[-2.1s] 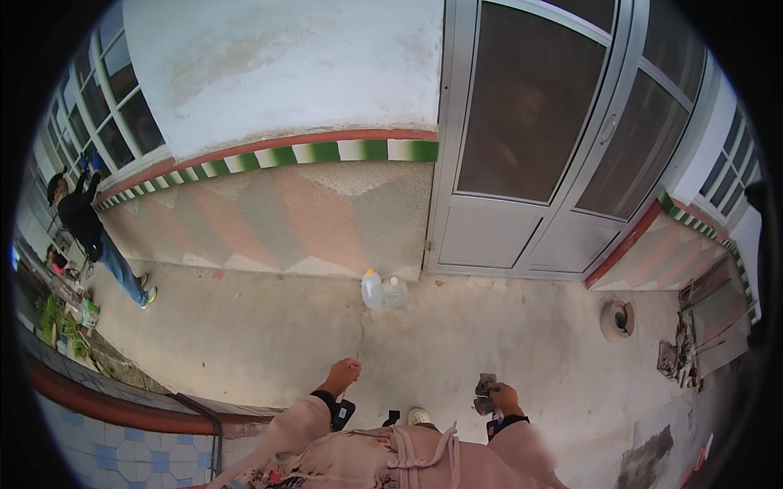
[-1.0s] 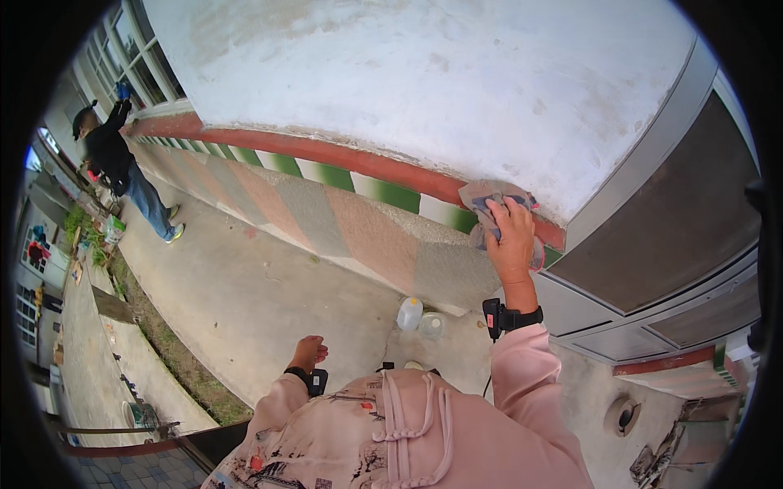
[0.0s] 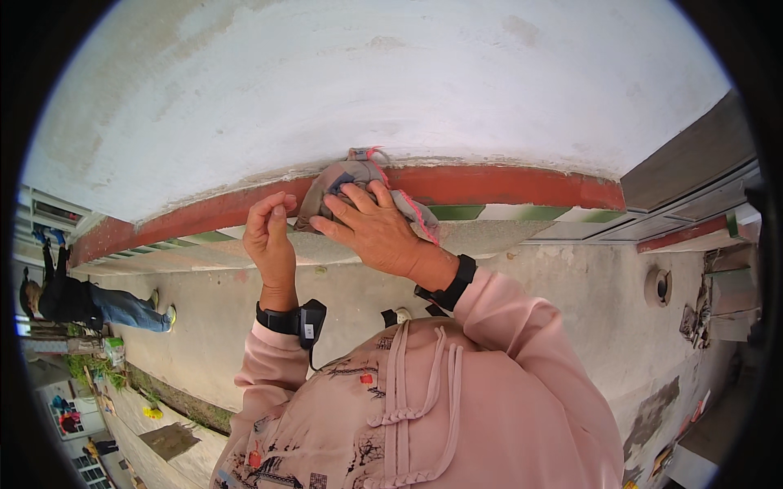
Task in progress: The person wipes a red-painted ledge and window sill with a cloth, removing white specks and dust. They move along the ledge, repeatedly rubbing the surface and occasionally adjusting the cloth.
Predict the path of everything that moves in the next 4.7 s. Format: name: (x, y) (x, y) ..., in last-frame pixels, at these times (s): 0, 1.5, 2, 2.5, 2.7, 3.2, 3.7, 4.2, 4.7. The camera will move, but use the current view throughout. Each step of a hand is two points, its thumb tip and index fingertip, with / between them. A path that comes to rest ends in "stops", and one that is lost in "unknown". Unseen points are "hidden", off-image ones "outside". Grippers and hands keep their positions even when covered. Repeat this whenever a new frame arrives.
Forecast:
grey checked cloth with pink edging: (361, 196) (411, 218) (489, 208) (592, 196) (602, 195) (608, 208) (451, 221) (377, 200) (327, 202)
left hand: (278, 206)/(281, 195) (309, 211)/(312, 201) (299, 199)/(305, 194) (294, 189)/(298, 181) (297, 196)/(301, 189) (307, 200)/(310, 194) (317, 202)/(318, 197) (307, 203)/(310, 198) (213, 246)/(216, 241)
right hand: (348, 232)/(322, 220) (404, 222)/(429, 210) (492, 204)/(519, 197) (602, 187)/(622, 193) (611, 185)/(621, 191) (630, 206)/(631, 212) (471, 202)/(492, 206) (378, 240)/(383, 214) (310, 220)/(284, 211)

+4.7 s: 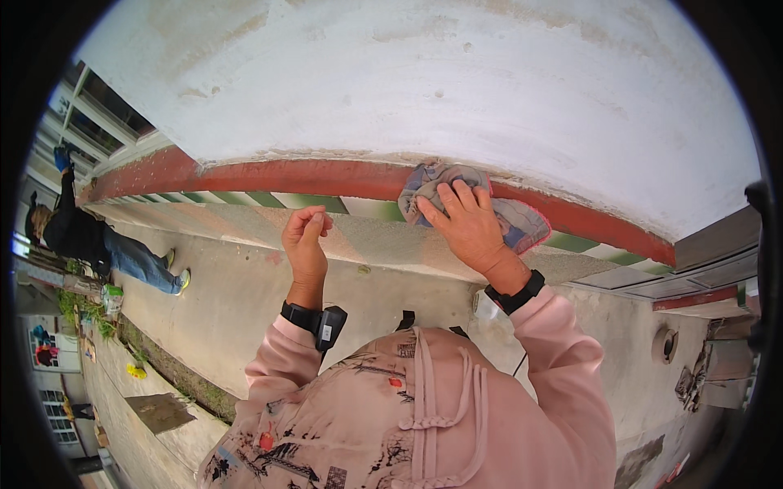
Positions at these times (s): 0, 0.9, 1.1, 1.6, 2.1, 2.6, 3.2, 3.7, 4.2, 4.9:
grey checked cloth with pink edging: (471, 204) (342, 193) (356, 196) (440, 203) (335, 190) (224, 189) (321, 190) (475, 203) (494, 213) (594, 235)
left hand: (318, 214)/(322, 209) (340, 192)/(332, 173) (377, 213)/(355, 174) (453, 223)/(473, 201) (345, 215)/(357, 190) (233, 204)/(233, 182) (331, 206)/(342, 185) (482, 222)/(505, 208) (456, 168)/(469, 156) (405, 186)/(412, 182)
right hand: (445, 216)/(423, 199) (371, 186)/(360, 169) (498, 194)/(492, 186) (539, 193)/(537, 185) (554, 191)/(553, 182) (582, 196)/(584, 188) (561, 188)/(563, 181) (556, 185)/(556, 177) (450, 212)/(468, 192) (586, 230)/(601, 229)

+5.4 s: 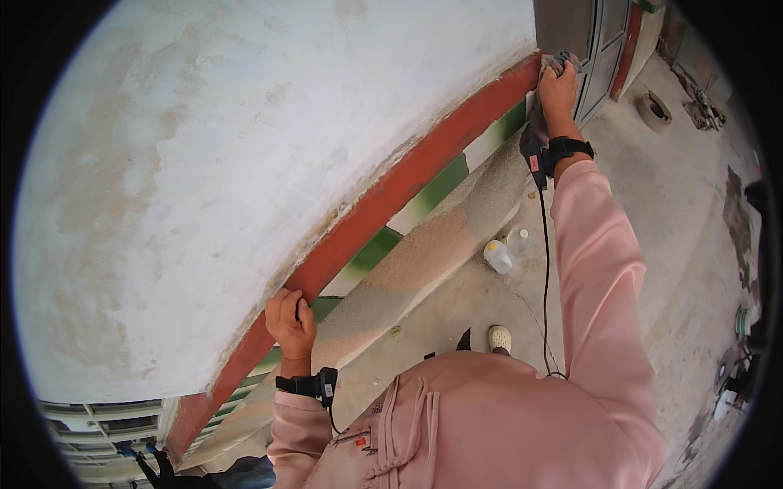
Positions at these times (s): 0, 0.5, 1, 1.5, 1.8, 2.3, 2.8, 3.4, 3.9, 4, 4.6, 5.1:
grey checked cloth with pink edging: (551, 86) (493, 143) (368, 277) (395, 256) (458, 200) (500, 133) (441, 283) (628, 244) (696, 262) (708, 222) (736, 172) (729, 115)
left hand: (300, 301)/(298, 292) (308, 295)/(305, 290) (310, 289)/(311, 289) (307, 294)/(307, 291) (302, 295)/(302, 291) (301, 295)/(301, 291) (300, 297)/(301, 293) (599, 299)/(604, 259) (686, 247)/(692, 246) (702, 203)/(705, 206) (723, 151)/(720, 150) (725, 104)/(724, 110)
right hand: (545, 67)/(565, 59) (484, 107)/(525, 103) (359, 246)/(397, 228) (430, 201)/(413, 200) (485, 147)/(481, 147) (488, 118)/(513, 108) (417, 270)/(418, 250) (651, 255)/(650, 230) (719, 258)/(708, 250) (726, 231)/(716, 224) (744, 177)/(747, 179) (729, 120)/(730, 115)

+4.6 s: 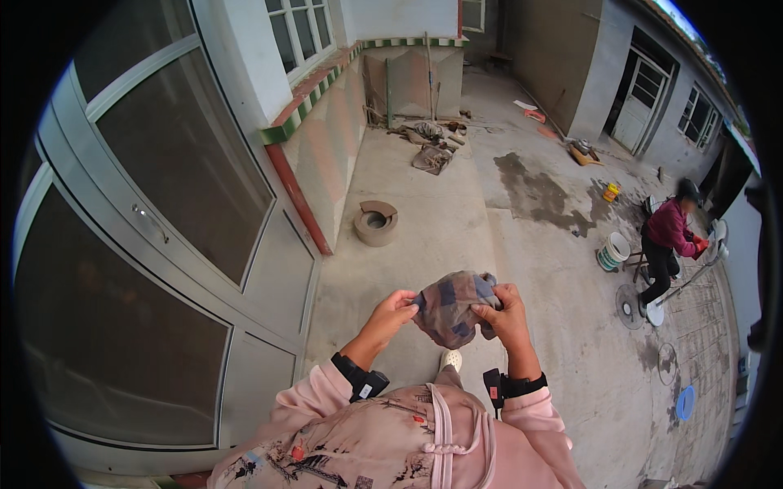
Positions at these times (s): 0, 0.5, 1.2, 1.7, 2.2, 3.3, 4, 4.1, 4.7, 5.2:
grey checked cloth with pink edging: (455, 308) (422, 196) (385, 129) (337, 93) (293, 83) (300, 97) (266, 161) (265, 162) (287, 143) (296, 138)
left hand: (416, 306)/(417, 296) (408, 186)/(415, 188) (367, 116)/(376, 118) (331, 88)/(324, 89) (300, 83)/(290, 82) (309, 95)/(300, 95) (256, 153)/(253, 164) (257, 155)/(253, 166) (278, 134)/(284, 151) (287, 131)/(291, 147)
right hand: (472, 306)/(482, 293) (422, 210)/(423, 195) (472, 133)/(473, 133) (447, 118)/(447, 118) (408, 103)/(407, 103) (315, 76)/(314, 78) stops

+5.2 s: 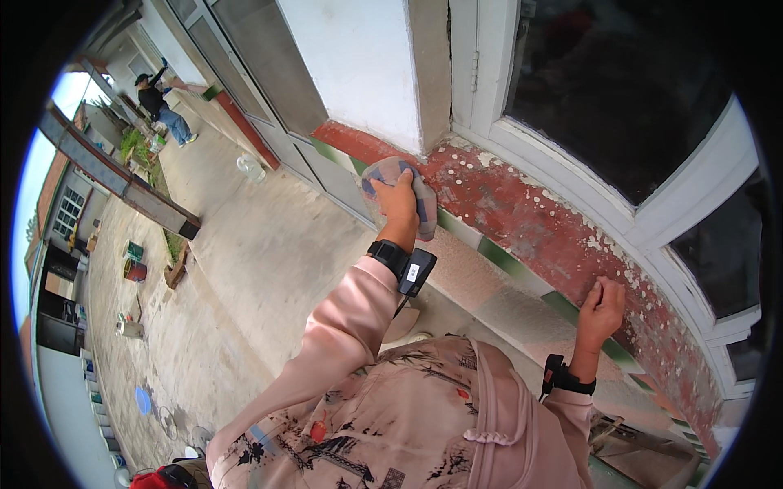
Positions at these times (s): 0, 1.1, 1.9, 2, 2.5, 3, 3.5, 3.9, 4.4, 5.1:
grey checked cloth with pink edging: (403, 193) (427, 210) (446, 188) (447, 184) (486, 218) (550, 265) (529, 246) (585, 296) (582, 288) (635, 343)
left hand: (403, 171)/(372, 178) (422, 183)/(401, 190) (459, 205)/(454, 157) (447, 222)/(463, 173) (478, 258)/(517, 231) (539, 289)/(574, 282) (523, 275)/(556, 261) (572, 312)/(609, 301) (536, 229)/(544, 220) (508, 201)/(510, 194)
right hand: (600, 284)/(601, 280) (591, 282)/(593, 277) (592, 285)/(594, 281) (591, 286)/(593, 281) (591, 284)/(593, 279) (609, 303)/(610, 299) (617, 352)/(619, 346) (600, 344)/(608, 335) (540, 303)/(565, 266) (606, 362)/(627, 337)

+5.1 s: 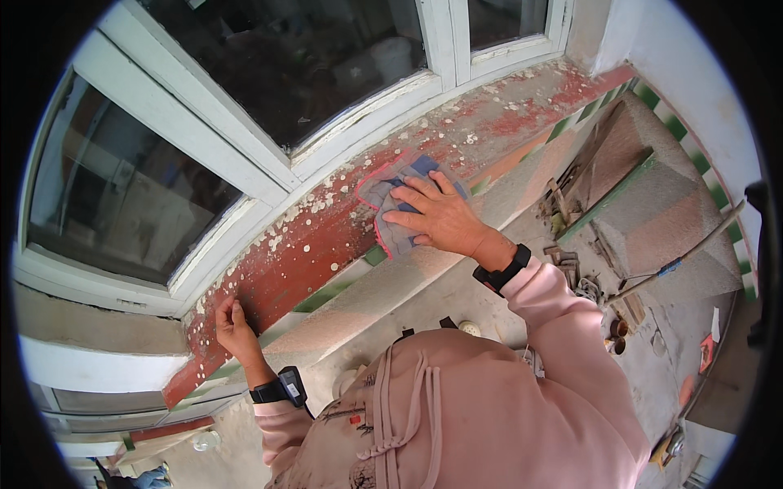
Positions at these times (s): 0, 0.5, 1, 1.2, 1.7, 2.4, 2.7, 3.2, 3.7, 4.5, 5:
grey checked cloth with pink edging: (409, 202) (478, 155) (414, 197) (363, 234) (380, 223) (501, 149) (514, 143) (544, 109) (515, 139) (601, 116) (553, 140)
left hand: (234, 304)/(231, 297) (231, 307)/(229, 301) (245, 299)/(244, 294) (247, 298)/(245, 293) (243, 302)/(241, 296) (240, 306)/(237, 301) (238, 308)/(236, 304) (238, 311)/(236, 306) (239, 306)/(239, 302) (371, 216)/(372, 204) (382, 211)/(383, 202)
right hand: (421, 240)/(390, 219) (491, 190)/(463, 161) (412, 240)/(385, 213) (358, 269)/(334, 255) (382, 249)/(357, 242) (505, 173)/(482, 148) (522, 145)/(505, 128) (542, 88)/(550, 84) (521, 123)/(528, 112) (613, 109)/(612, 105) (559, 123)/(566, 134)

